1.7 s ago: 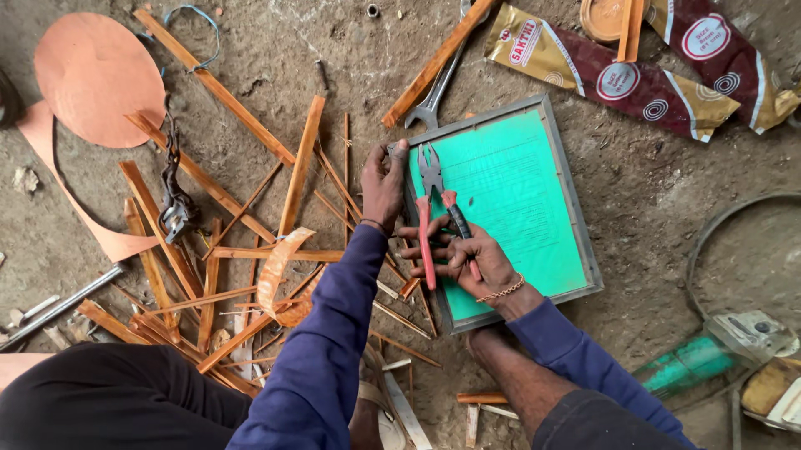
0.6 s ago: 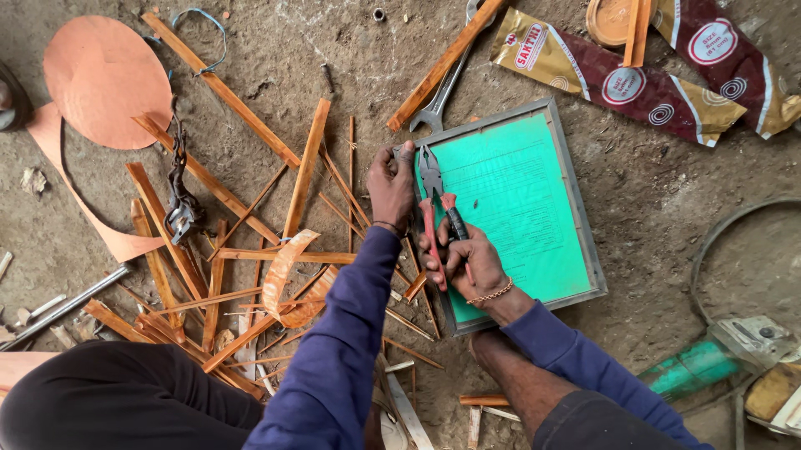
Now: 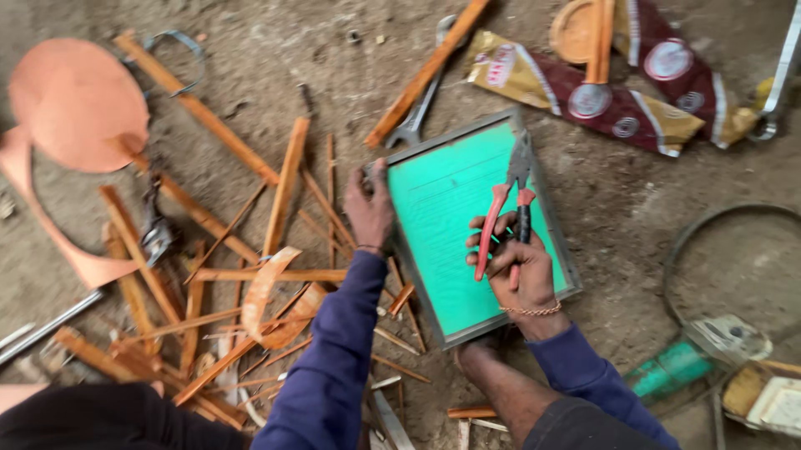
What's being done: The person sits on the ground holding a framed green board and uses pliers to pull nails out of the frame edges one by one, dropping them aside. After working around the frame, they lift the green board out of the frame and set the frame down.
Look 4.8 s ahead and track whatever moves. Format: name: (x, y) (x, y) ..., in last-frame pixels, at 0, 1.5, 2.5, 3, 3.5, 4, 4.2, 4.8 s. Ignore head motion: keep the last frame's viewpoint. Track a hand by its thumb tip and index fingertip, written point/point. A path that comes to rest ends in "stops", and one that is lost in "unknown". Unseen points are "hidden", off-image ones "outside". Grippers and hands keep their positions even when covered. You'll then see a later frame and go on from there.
red-handled pliers: (513, 195) (459, 197) (455, 212) (457, 209) (452, 251) (529, 222) (497, 219) (508, 200)
gray rectangular frame: (477, 229) (474, 227) (478, 237) (483, 238) (484, 242) (477, 244) stops
green printed sheet: (477, 229) (474, 227) (478, 237) (483, 238) (484, 242) (477, 244) stops
left hand: (380, 142)/(373, 154) (400, 140)/(385, 140) (411, 158)/(394, 141) (443, 148)/(430, 131) stops
right hand: (489, 253)/(487, 216) (459, 251)/(453, 222) (461, 266)/(441, 230) (458, 258)/(440, 226) (456, 295)/(451, 262) (519, 278)/(502, 234) (498, 280)/(474, 229) (515, 249)/(484, 204)

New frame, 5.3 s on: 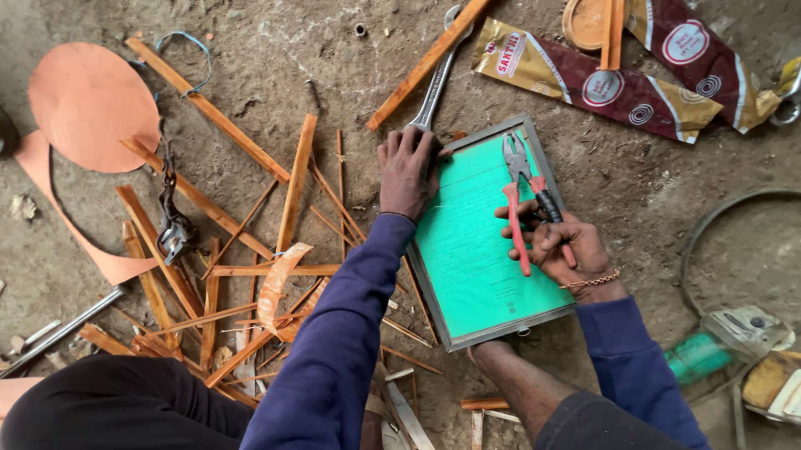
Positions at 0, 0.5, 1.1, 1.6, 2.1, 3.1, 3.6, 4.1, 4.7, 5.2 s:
red-handled pliers: (524, 188) (550, 185) (593, 201) (573, 218) (519, 189) (518, 191) (513, 193) (572, 230) (593, 241) (527, 225)
gray rectangular frame: (488, 234) (487, 235) (484, 236) (483, 245) (483, 236) (480, 237) (484, 240) (481, 239) (453, 233) (445, 238)
green printed sheet: (488, 234) (487, 235) (484, 236) (483, 245) (483, 236) (480, 237) (484, 240) (481, 239) (453, 233) (445, 238)
left hand: (458, 140)/(441, 122) (454, 141)/(438, 120) (521, 136)/(535, 114) (566, 118)/(572, 101) (505, 132)/(497, 114) (504, 129)/(496, 115) (503, 129)/(493, 110) (501, 125)/(498, 97) (415, 116)/(412, 121) (352, 213)/(340, 213)
right hand: (540, 236)/(501, 192) (542, 236)/(539, 196) (569, 258)/(575, 212) (554, 275)/(553, 229) (529, 238)/(500, 193) (524, 243)/(507, 207) (507, 244)/(500, 214) (561, 288)/(551, 254) (587, 319)/(567, 262) (533, 290)/(509, 240)

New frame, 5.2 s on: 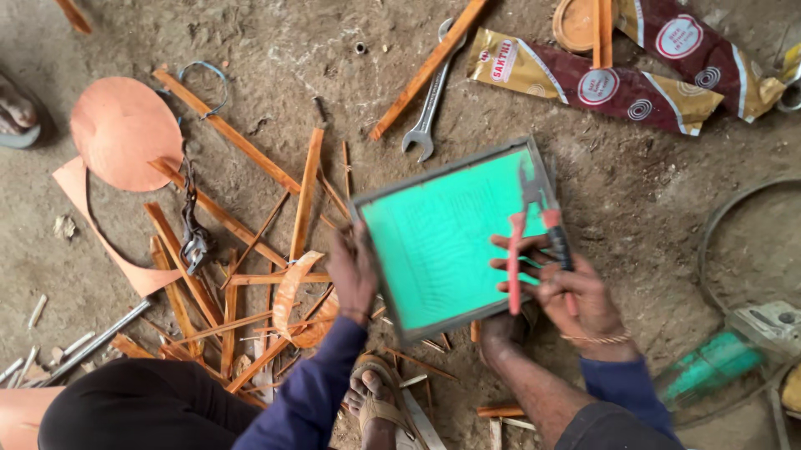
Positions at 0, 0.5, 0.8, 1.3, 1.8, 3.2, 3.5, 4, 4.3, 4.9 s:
red-handled pliers: (534, 220) (481, 228) (479, 220) (480, 225) (572, 239) (439, 243) (443, 248) (517, 247) (571, 219) (417, 256)
gray rectangular frame: (457, 240) (472, 238) (473, 238) (474, 241) (473, 236) (479, 235) (483, 239) (485, 225) (486, 221) (480, 216)
green printed sheet: (457, 240) (472, 238) (473, 238) (474, 241) (473, 236) (479, 235) (483, 239) (485, 225) (486, 221) (480, 216)
left hand: (364, 218)/(353, 219) (424, 192)/(420, 164) (463, 163)/(464, 149) (458, 169)/(452, 156) (457, 166)/(448, 150) (405, 195)/(398, 186) (403, 199)/(396, 191) (401, 199)/(393, 189) (403, 191)/(397, 187) (369, 211)/(367, 205)
right hand: (544, 284)/(518, 237) (493, 277)/(460, 237) (491, 265)/(461, 228) (485, 275)/(482, 251) (562, 294)/(553, 260) (453, 289)/(427, 260) (458, 298)/(450, 275) (523, 308)/(518, 284) (565, 283)/(551, 244) (438, 293)/(401, 257)

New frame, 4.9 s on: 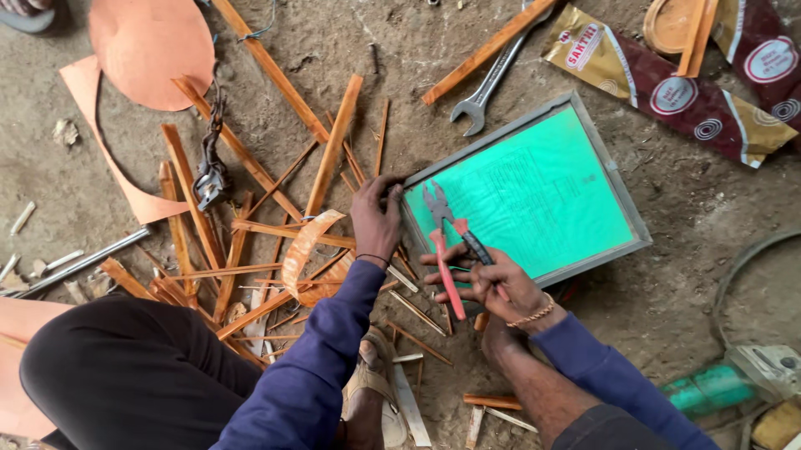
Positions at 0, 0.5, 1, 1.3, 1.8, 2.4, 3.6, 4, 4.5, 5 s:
red-handled pliers: (449, 233) (433, 235) (437, 240) (482, 253) (685, 252) (627, 262) (648, 295) stops
gray rectangular frame: (517, 204) (518, 206) (528, 205) (527, 205) (526, 212) (503, 209) (350, 166) (356, 151) (348, 146) (348, 146)
green printed sheet: (517, 204) (521, 206) (528, 205) (526, 206) (515, 212) (496, 212) (632, 135) (572, 139) (515, 146) (443, 136)
clear transparent sheet: hidden hidden hidden hidden hidden hidden (627, 136) (570, 145) (506, 153) (447, 139)
left hand: (403, 176)/(401, 169) (402, 180)/(398, 170) (398, 183)/(400, 173) (400, 178)/(393, 168) (423, 195)/(405, 194) (415, 214)/(395, 210) (261, 134)/(261, 117) (374, 149)/(373, 131) (411, 131)/(421, 109) (365, 90)/(401, 75)
right hand: (467, 275)/(432, 231) (450, 277)/(421, 248) (455, 293)/(428, 257) (504, 306)/(490, 275) (656, 307)/(656, 258) (606, 247)/(669, 223) (736, 206)/(730, 193) (660, 224)/(654, 205) (634, 214)/(621, 189) (526, 251)/(518, 220)

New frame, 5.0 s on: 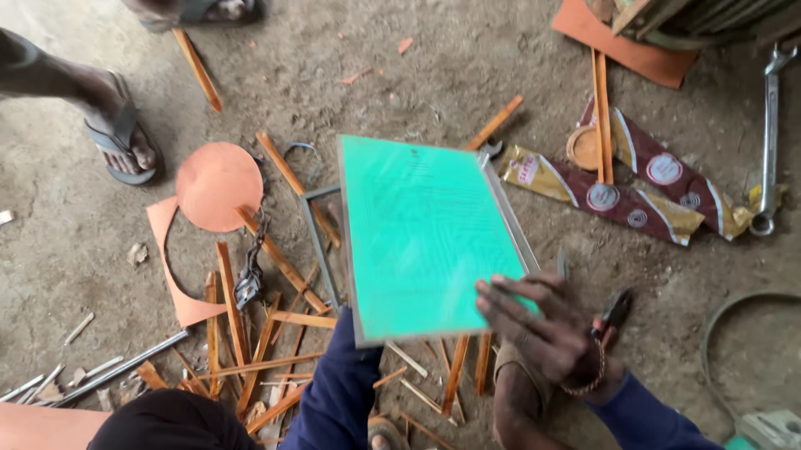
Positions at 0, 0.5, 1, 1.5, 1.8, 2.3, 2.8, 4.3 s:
green printed sheet: (432, 240) (454, 195) (438, 161) (216, 44) (213, 35) (219, 37) (210, 27) hidden
clear transparent sheet: (441, 245) (476, 196) (512, 140) outside outside outside outside hidden
left hand: (374, 213)/(399, 201) (379, 223)/(393, 209) (351, 190)/(364, 149) (172, 118)/(149, 64) (169, 119)/(160, 75) (159, 118)/(154, 71) (140, 114)/(135, 62) (228, 141)/(198, 99)
right hand: (504, 321)/(491, 295) (586, 287)/(588, 213) (697, 147)/(681, 137) outside outside unknown

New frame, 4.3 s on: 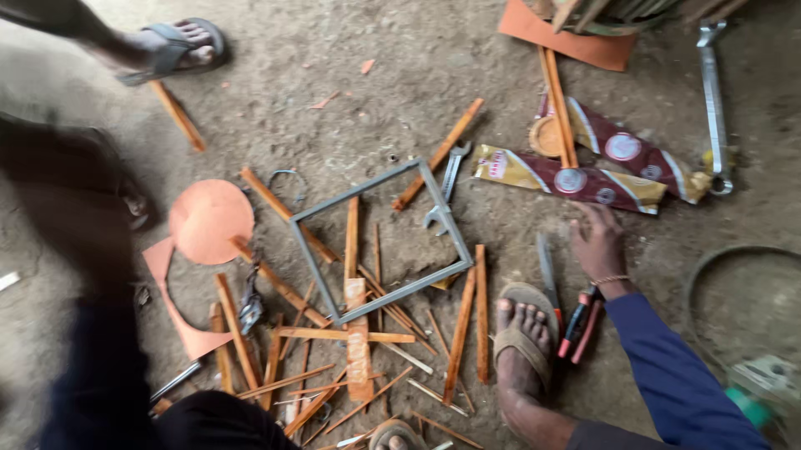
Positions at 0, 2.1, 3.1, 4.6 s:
right hand: (567, 210)/(569, 187) (575, 232)/(546, 209) (563, 231)/(563, 227) (553, 247)/(559, 242)

